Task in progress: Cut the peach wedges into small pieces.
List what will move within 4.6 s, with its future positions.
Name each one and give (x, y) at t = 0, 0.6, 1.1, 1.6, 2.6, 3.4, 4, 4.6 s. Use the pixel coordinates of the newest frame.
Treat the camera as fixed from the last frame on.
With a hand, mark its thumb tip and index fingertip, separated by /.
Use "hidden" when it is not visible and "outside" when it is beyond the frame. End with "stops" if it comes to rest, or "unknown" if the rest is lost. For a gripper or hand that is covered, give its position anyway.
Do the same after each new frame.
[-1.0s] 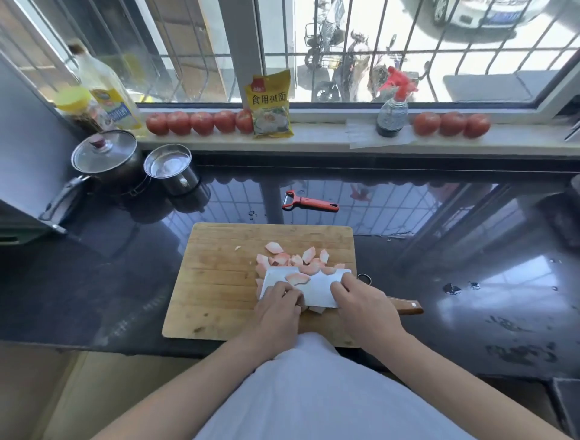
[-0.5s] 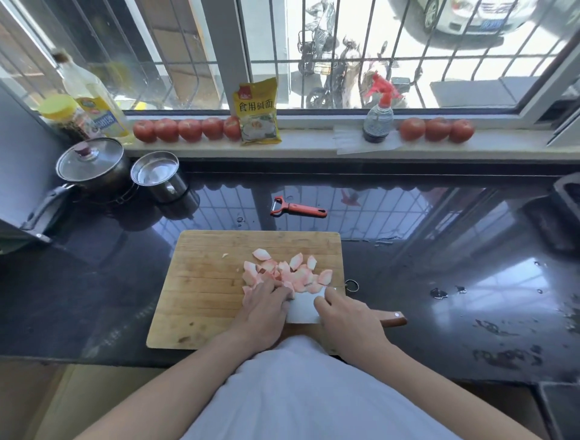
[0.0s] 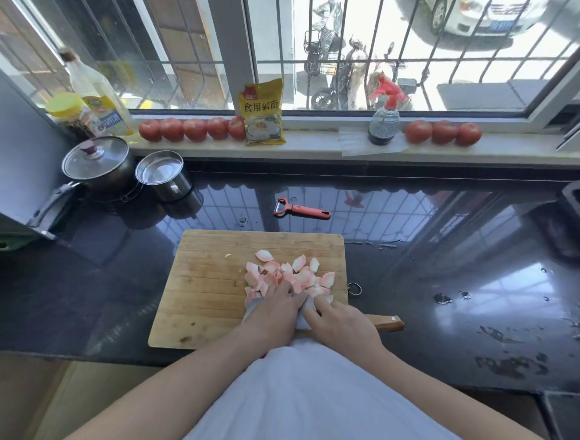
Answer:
steel cleaver with wooden handle: (306, 315) (311, 319) (216, 279) (236, 283) (295, 337) (314, 336) (241, 309) (204, 276)
pile of pink peach pieces: (290, 277) (293, 278) (275, 286) (271, 289) (287, 287) (290, 286) stops
left hand: (298, 316)/(306, 295) (272, 293)/(291, 278) (157, 328)/(174, 308) (149, 326)/(172, 309) (271, 306)/(284, 270) (297, 276)/(287, 269) (177, 262)/(184, 254) (127, 308)/(139, 291)
right hand: (327, 314)/(319, 312) (350, 355)/(333, 337) (228, 305)/(224, 309) (233, 317)/(230, 304) (322, 412)/(311, 385) (360, 402)/(347, 376) (255, 377)/(242, 349) (196, 319)/(196, 304)

